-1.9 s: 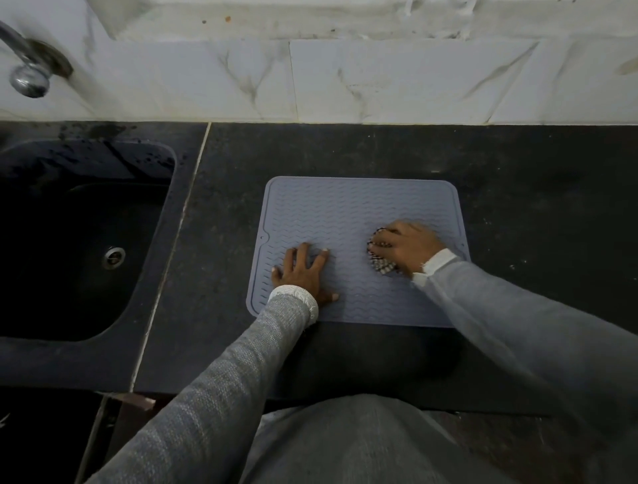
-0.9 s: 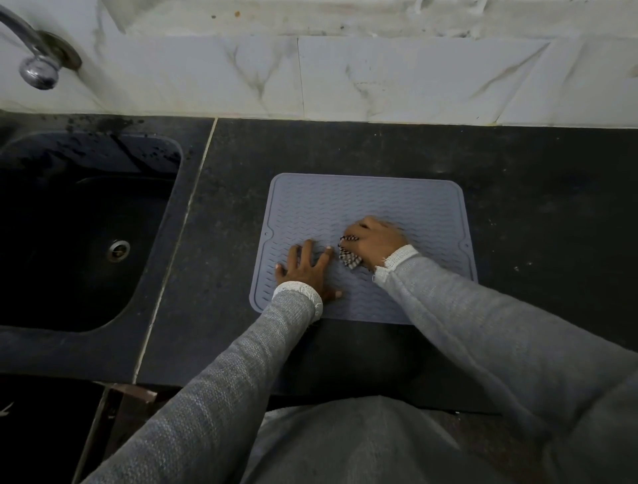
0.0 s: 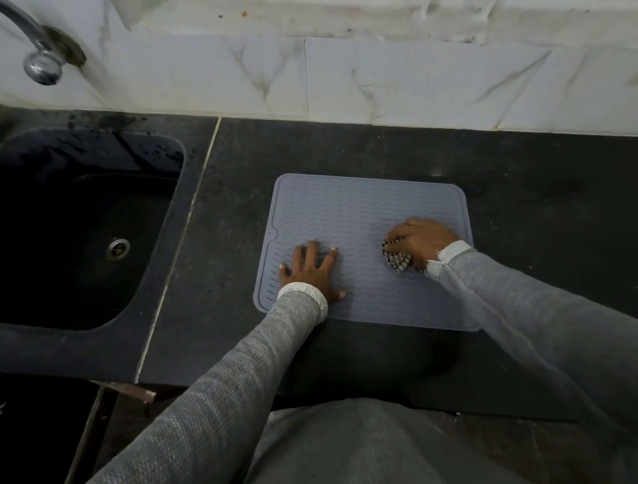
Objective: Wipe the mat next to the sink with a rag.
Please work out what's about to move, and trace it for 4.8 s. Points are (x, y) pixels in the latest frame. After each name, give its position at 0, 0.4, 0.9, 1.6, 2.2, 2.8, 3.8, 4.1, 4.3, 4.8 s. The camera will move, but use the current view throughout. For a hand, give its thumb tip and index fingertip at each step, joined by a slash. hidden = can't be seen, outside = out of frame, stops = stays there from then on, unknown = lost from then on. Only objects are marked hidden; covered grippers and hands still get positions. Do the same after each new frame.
black and white checkered rag: (397, 256) (374, 260) (365, 261) (364, 249) (359, 251) (356, 253) (362, 259) (362, 260) (354, 256) (341, 261)
left hand: (344, 294)/(334, 244) (345, 294)/(333, 245) (344, 294)/(332, 245) (310, 293)/(307, 237) (309, 297)/(307, 243) (309, 296)/(306, 243) (310, 296)/(304, 243) (307, 296)/(300, 236) (289, 290)/(284, 228) (280, 296)/(275, 227)
right hand: (408, 261)/(383, 246) (378, 257)/(356, 248) (368, 262)/(350, 251) (364, 249)/(349, 236) (363, 253)/(344, 241) (361, 254)/(342, 241) (369, 265)/(349, 252) (370, 260)/(346, 248) (360, 257)/(338, 246) (338, 259)/(325, 251)

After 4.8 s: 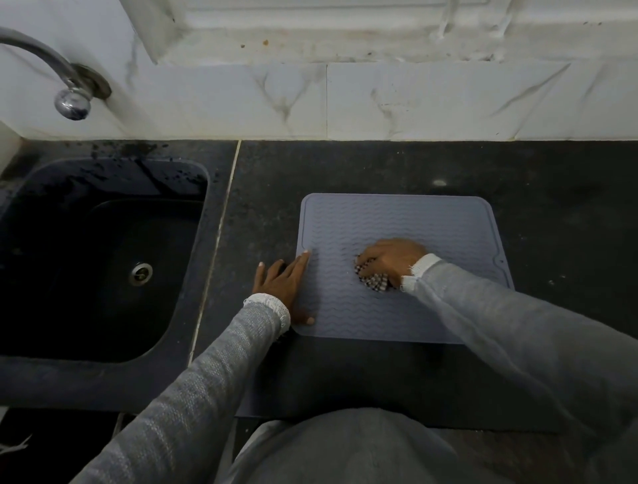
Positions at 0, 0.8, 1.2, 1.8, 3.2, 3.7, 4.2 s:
black and white checkered rag: (374, 279) (322, 281) (327, 280) (336, 278) (320, 297) (325, 297) (337, 303)
left hand: (315, 318)/(306, 248) (315, 319)/(303, 245) (314, 317)/(305, 246) (315, 318)/(304, 246) (292, 311)/(300, 247) (299, 324)/(304, 251) (297, 322)/(305, 253)
right hand: (371, 278)/(356, 270) (309, 269)/(309, 261) unknown

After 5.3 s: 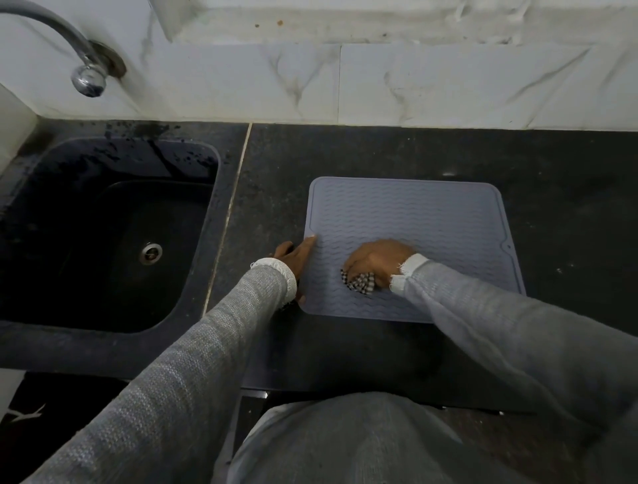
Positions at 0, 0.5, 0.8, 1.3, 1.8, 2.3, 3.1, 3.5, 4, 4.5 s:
black and white checkered rag: (360, 281) (384, 275) (366, 276) (364, 277) (365, 274) (395, 281) (394, 281) (405, 273) (426, 279) (424, 286)
left hand: (304, 298)/(313, 238) (302, 300)/(314, 240) (302, 299)/(314, 240) (302, 299)/(313, 240) (303, 299)/(314, 239) (314, 287)/(321, 235) (360, 301)/(368, 247) stops
right hand: (368, 284)/(349, 273) (387, 276)/(372, 265) (370, 278)/(355, 266) (366, 277)/(357, 266) (370, 269)/(360, 264) (402, 283)/(383, 266) (401, 275)/(391, 269) (402, 269)/(400, 264) (432, 283)/(419, 272) (424, 280)/(413, 274)

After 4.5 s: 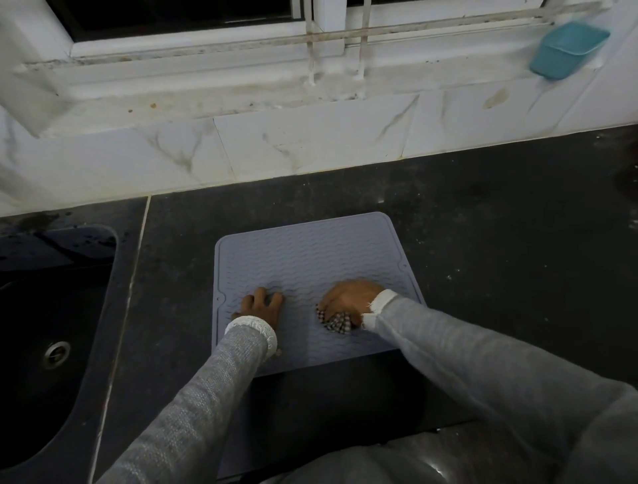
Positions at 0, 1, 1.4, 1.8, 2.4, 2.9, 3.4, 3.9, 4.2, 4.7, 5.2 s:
black and white checkered rag: (336, 321) (315, 325) (350, 316) (349, 317) (333, 323) (339, 320) (355, 313) (369, 311) (350, 319) (348, 321) (356, 318)
left hand: (278, 353)/(279, 298) (276, 354)/(280, 299) (279, 352)/(281, 296) (313, 335)/(313, 289) (321, 343)/(320, 293) stops
right hand: (333, 316)/(325, 312) (311, 322)/(305, 312) (358, 313)/(337, 306) (356, 315)/(337, 303) (329, 315)/(326, 310) (337, 315)/(329, 303) (358, 309)/(347, 302) (372, 311)/(363, 304) (355, 312)/(346, 308) (354, 312)/(344, 307) (355, 315)/(350, 308)

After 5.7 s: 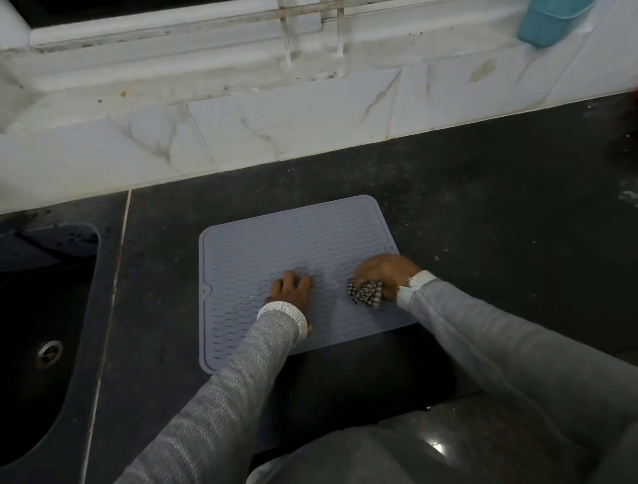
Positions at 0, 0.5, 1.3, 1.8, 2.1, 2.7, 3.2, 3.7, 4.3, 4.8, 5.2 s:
black and white checkered rag: (366, 292) (373, 293) (384, 318) (377, 322) (386, 309) (361, 321) (369, 322) (373, 323) stops
left hand: (310, 327)/(308, 283) (309, 327)/(309, 283) (308, 328)/(308, 283) (308, 327)/(308, 282) (308, 327)/(308, 281) (309, 327)/(308, 282) (310, 328)/(307, 283) (309, 327)/(307, 282) (308, 327)/(308, 281) (310, 326)/(308, 281) (282, 345)/(273, 294)
right hand: (371, 291)/(362, 284) (377, 294)/(366, 287) (399, 344)/(387, 329) (383, 333)/(370, 318) (391, 315)/(376, 300) (364, 324)/(351, 310) (371, 321)/(359, 311) stops

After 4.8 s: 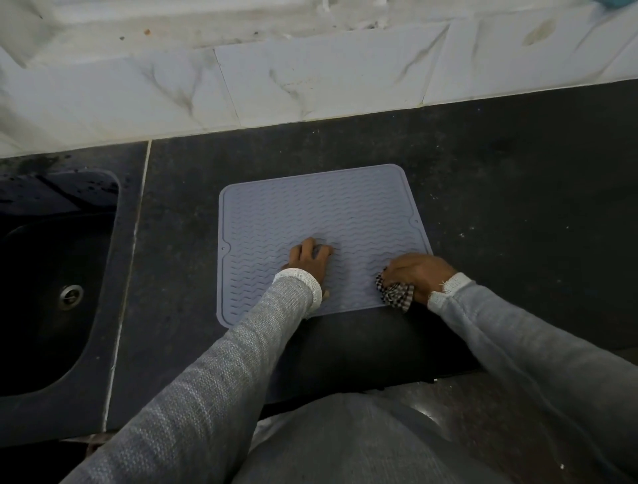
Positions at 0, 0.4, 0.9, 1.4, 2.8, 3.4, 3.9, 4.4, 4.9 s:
black and white checkered rag: (396, 293) (391, 291) (339, 310) (320, 309) (343, 305) (340, 296) (301, 316) (281, 317) (268, 319)
left hand: (326, 292)/(327, 248) (299, 307)/(292, 257) (289, 318)/(288, 268) (289, 319)/(287, 267) (289, 319)/(286, 268) (278, 314)/(276, 263) (244, 321)/(254, 268) stops
right hand: (397, 294)/(386, 285) (393, 294)/(381, 283) (351, 312)/(331, 302) (328, 309)/(313, 301) (346, 302)/(332, 295) (341, 298)/(327, 289) (301, 315)/(293, 310) (286, 314)/(272, 308) (266, 311)/(260, 303)

